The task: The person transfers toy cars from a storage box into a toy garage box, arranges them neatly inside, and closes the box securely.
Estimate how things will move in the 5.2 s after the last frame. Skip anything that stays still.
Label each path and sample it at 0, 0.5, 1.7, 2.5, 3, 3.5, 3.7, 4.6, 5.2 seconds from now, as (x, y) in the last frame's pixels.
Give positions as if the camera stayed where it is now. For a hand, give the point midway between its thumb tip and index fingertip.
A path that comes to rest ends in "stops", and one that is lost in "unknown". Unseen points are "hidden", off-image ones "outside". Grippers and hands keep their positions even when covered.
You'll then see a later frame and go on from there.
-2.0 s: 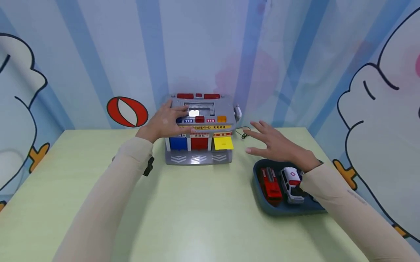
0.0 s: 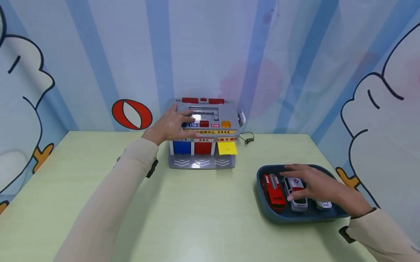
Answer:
white toy ambulance: (296, 193) (296, 193) (293, 194) (293, 193) (292, 194) (294, 189) (295, 185) (278, 176) (247, 178)
right hand: (277, 183) (279, 191) (282, 198) (281, 199) (279, 199) (282, 195) (283, 192) (265, 183) (239, 186)

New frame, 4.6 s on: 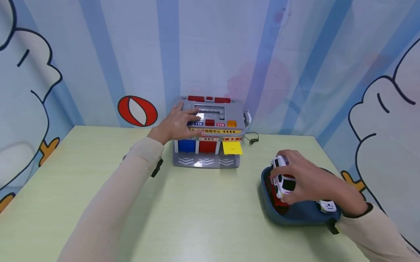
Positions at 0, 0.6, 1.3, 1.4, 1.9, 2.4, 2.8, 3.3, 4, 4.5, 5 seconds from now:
white toy ambulance: (283, 178) (252, 179) (235, 185) (234, 185) (228, 180) (226, 174) (225, 171) (226, 164) (226, 165) (226, 163) (226, 161)
right hand: (269, 184) (243, 186) (229, 192) (228, 191) (224, 186) (221, 180) (220, 176) (225, 168) (225, 170) (226, 167) (225, 166)

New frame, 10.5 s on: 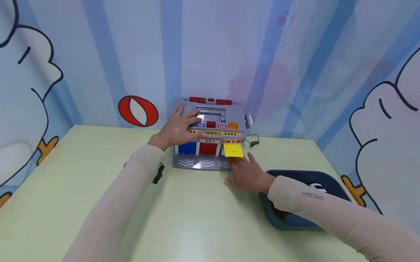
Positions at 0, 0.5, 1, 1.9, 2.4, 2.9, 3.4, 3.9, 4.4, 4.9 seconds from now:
right hand: (224, 165) (224, 165) (225, 167) (219, 172) (225, 164) (223, 170) unknown

